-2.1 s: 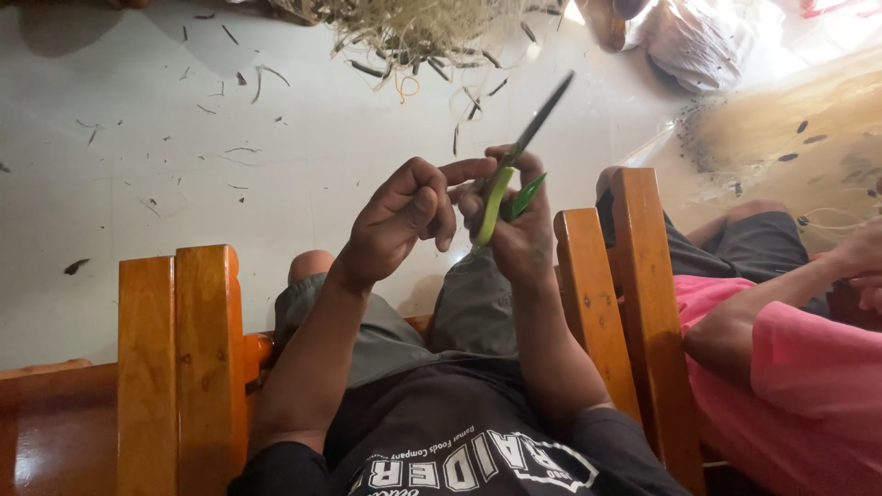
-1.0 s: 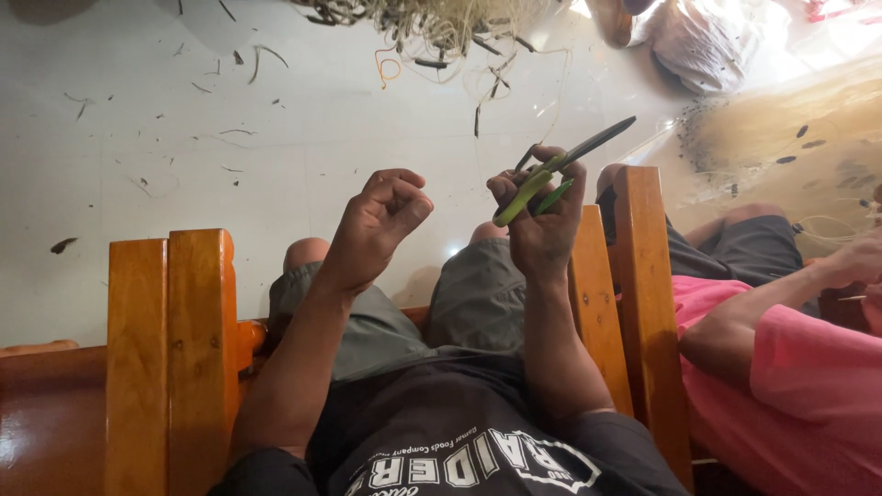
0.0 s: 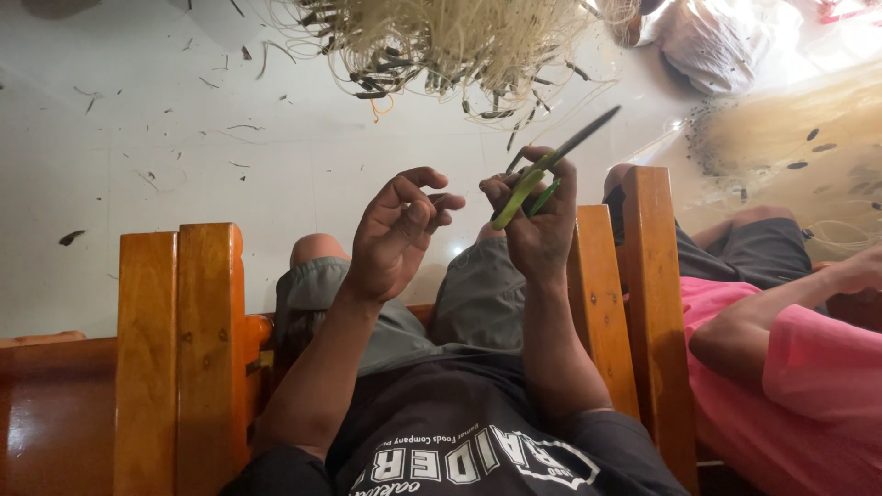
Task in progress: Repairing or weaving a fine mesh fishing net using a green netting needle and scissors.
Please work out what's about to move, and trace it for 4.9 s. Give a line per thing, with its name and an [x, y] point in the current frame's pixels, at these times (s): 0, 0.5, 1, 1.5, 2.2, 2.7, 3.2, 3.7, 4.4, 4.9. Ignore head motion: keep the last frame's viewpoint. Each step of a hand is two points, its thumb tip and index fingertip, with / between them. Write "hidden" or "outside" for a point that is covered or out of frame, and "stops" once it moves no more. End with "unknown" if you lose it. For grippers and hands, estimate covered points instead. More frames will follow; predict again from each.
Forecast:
green-handled scissors: [540, 167] [544, 251] [526, 245] [524, 243] [541, 220] [516, 244] [512, 236] [501, 233] [546, 187] [481, 214]
green netting needle: [542, 200] [563, 258] [558, 262] [563, 266] [567, 250] [543, 263] [539, 260] [532, 258] [547, 208] [491, 220]
fine mesh fishing net with weights: [448, 48] [441, 29] [465, 5] [458, 5] [445, 22] [448, 15] [460, 6] [471, 4] [470, 17] [465, 36]
left hand: [419, 208]/[427, 208] [429, 178]/[438, 178] [486, 164]/[492, 165] [497, 171]/[505, 174] [477, 160]/[483, 165] [451, 148]/[457, 147] [469, 155]/[424, 133] [458, 127]/[431, 134] [435, 183]/[412, 191] [333, 239]/[320, 248]
right hand: [484, 188]/[527, 148] [508, 286]/[518, 211] [511, 293]/[493, 227] [513, 289]/[491, 230] [508, 272]/[501, 215] [503, 289]/[483, 240] [497, 276]/[478, 227] [489, 272]/[469, 223] [491, 203]/[526, 155] [456, 219]/[469, 176]

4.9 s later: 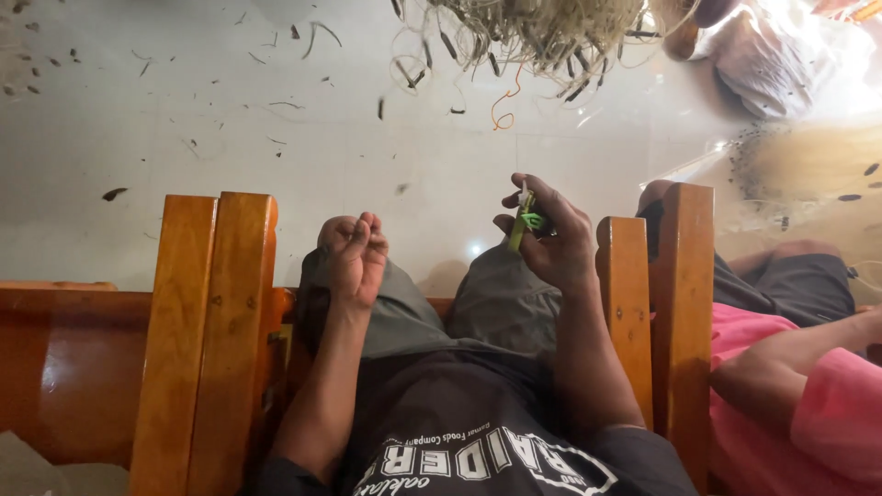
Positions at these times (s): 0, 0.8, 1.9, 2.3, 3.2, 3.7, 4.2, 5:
green-handled scissors: [522, 214] [553, 185] [571, 254] [548, 244] [555, 230] [557, 238] [558, 233] [562, 228]
green netting needle: [532, 220] [547, 205] [585, 259] [562, 253] [576, 249] [580, 254] stops
fine mesh fishing net with weights: [531, 30] [544, 44] [550, 13] [561, 1] [531, 17] stops
left hand: [367, 223]/[354, 230] [435, 205]/[430, 205] [462, 175]/[472, 174] [518, 172]/[532, 172] [519, 186]/[531, 179] [520, 193]/[529, 184] [528, 195]/[535, 187] [527, 195]/[538, 188]
right hand: [496, 216]/[515, 174] [519, 187]/[550, 157] [525, 276]/[547, 213] [523, 270]/[536, 194] [532, 260]/[545, 190] [534, 260]/[545, 192] [538, 255]/[549, 192] [546, 247]/[553, 192]

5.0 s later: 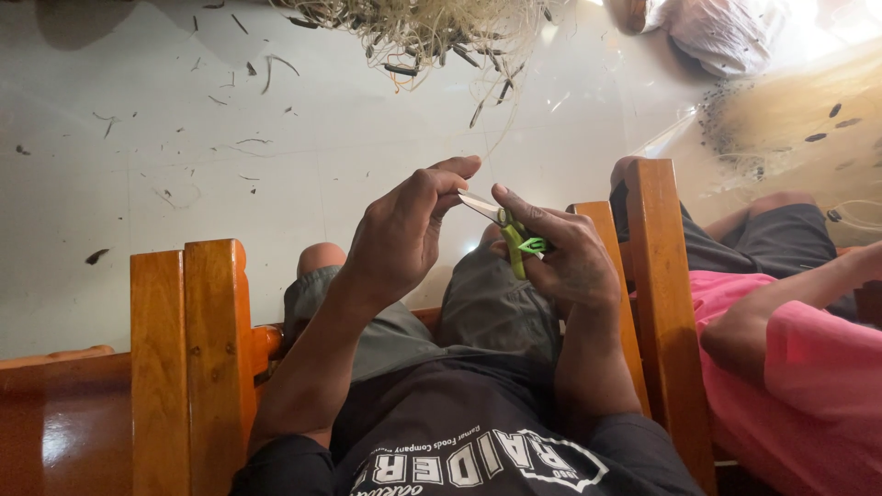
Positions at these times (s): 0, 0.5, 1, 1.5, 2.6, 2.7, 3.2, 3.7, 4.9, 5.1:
green-handled scissors: [507, 223] [508, 224] [542, 237] [629, 192] [399, 234] [395, 236] [348, 239] [171, 321] [175, 384] [175, 384]
green netting needle: [532, 247] [532, 247] [566, 248] [626, 221] [448, 259] [448, 265] [569, 224] [557, 239] [424, 279] [440, 263]
fine mesh fishing net with weights: [420, 28] [412, 38] outside outside outside outside outside outside outside outside
left hand: [455, 199]/[466, 190] [458, 200]/[466, 191] [383, 214]/[389, 208] [155, 350]/[138, 343] [353, 238]/[380, 222] [349, 240]/[373, 224] [307, 205]/[321, 197] [188, 320]/[146, 315] [415, 116]/[409, 104] [344, 116]/[355, 109]
right hand: [498, 244]/[490, 190] [494, 246]/[491, 191] [517, 246]/[534, 194] [575, 204]/[612, 174] [455, 262]/[435, 223] [454, 263]/[433, 233] [558, 218]/[542, 207] [585, 228]/[551, 219] [402, 262]/[393, 246] [413, 246]/[405, 228]

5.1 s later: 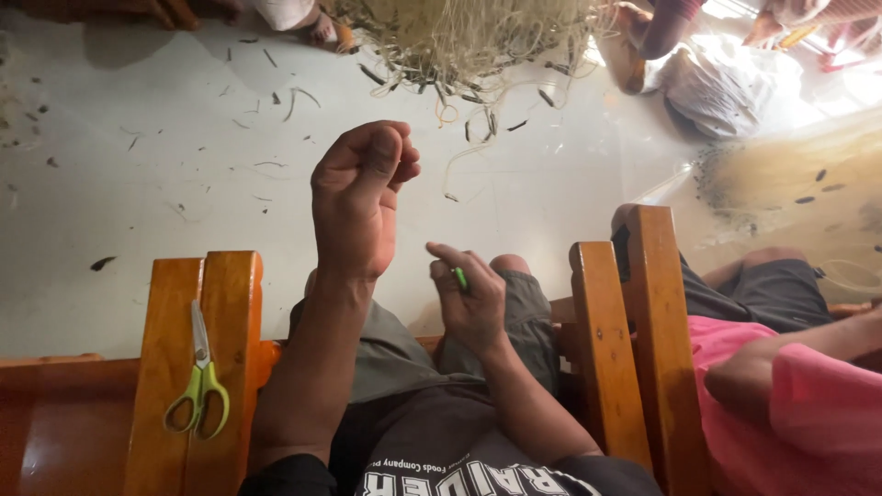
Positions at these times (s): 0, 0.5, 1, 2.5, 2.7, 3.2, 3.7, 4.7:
green netting needle: [459, 278] [447, 181] [476, 158] [481, 193] [544, 216] [594, 177] [544, 215] [438, 306]
fine mesh fishing net with weights: [469, 44] [465, 42] [452, 42] [482, 49] [490, 47] [479, 52] [456, 64] [477, 70]
left hand: [393, 137]/[402, 133] [332, 152]/[346, 163] [402, 185]/[410, 193] [412, 181]/[389, 180] [397, 173]/[373, 172] [370, 172]/[343, 182] [332, 185]/[303, 187] [342, 214]/[328, 199]
right hand: [435, 261]/[429, 244] [458, 186]/[450, 170] [458, 170]/[504, 120] [479, 213]/[480, 180] [554, 218]/[538, 204] [638, 217]/[651, 178] [514, 219]/[521, 199] [423, 306]/[434, 326]

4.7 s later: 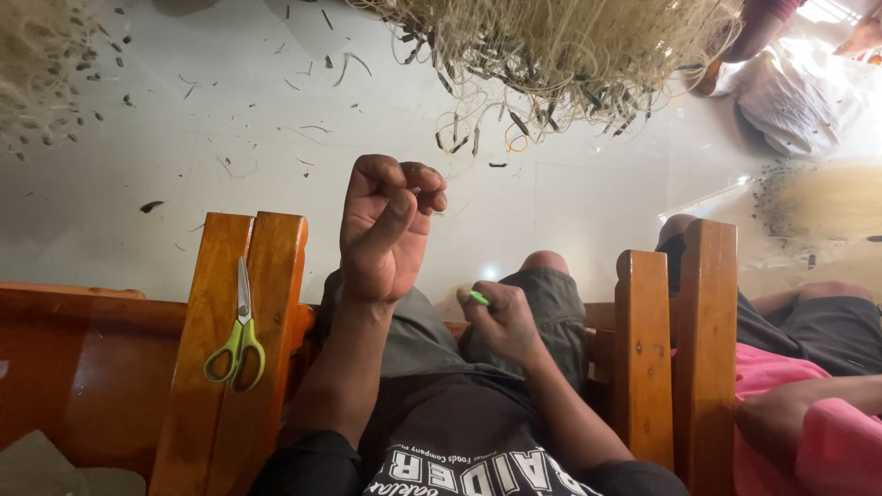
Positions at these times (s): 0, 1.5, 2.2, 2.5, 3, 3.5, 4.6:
green netting needle: [480, 299] [596, 196] [523, 199] [802, 328] [541, 291] [494, 299] [536, 294]
fine mesh fishing net with weights: [565, 58] [570, 44] [562, 35] [564, 38] [602, 38] [600, 39] [562, 45]
left hand: [408, 197]/[394, 179] [442, 144]/[434, 165] [500, 151]/[489, 171] [460, 125]/[441, 131] [456, 111]/[415, 115] [470, 117]/[470, 102] [448, 168]/[404, 158]
right hand: [465, 297]/[473, 319] [624, 196]/[612, 152] [507, 207]/[520, 185] [838, 343]/[809, 293] [522, 301]/[519, 327] [479, 299]/[485, 323] [519, 290]/[517, 317]

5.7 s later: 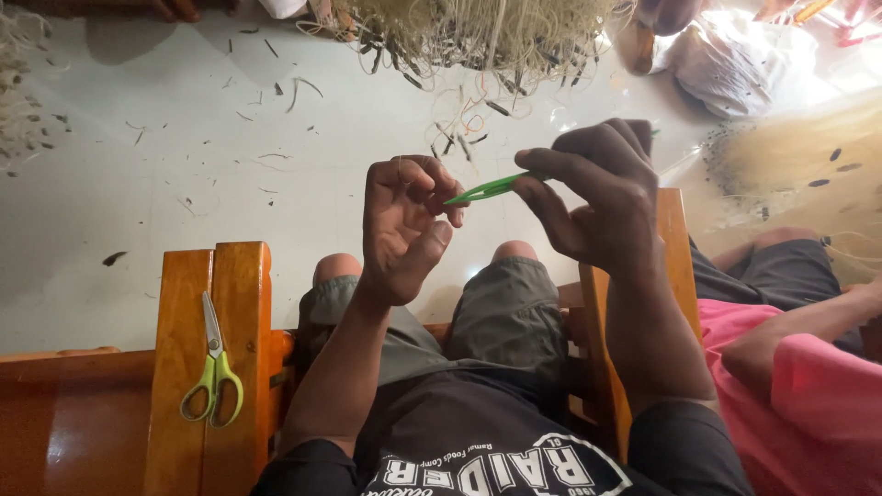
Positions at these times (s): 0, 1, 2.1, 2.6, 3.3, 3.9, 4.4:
green netting needle: [499, 186] [464, 333] [476, 248] [511, 240] [410, 376] [492, 433] [509, 427]
fine mesh fishing net with weights: [475, 39] [482, 37] [456, 38] [471, 37] [485, 45] [472, 43] [454, 44]
left hand: [441, 225]/[427, 190] [445, 169]/[420, 141] [452, 163]/[460, 162] [446, 158]/[447, 142] [459, 166]/[449, 155] [463, 164]/[449, 156] [466, 172]/[446, 155]
right hand: [510, 188]/[519, 163] [457, 338]/[444, 328] [457, 243]/[456, 212] [501, 263]/[486, 250] [427, 352]/[389, 316] [444, 401]/[417, 379] [476, 384]/[441, 365]

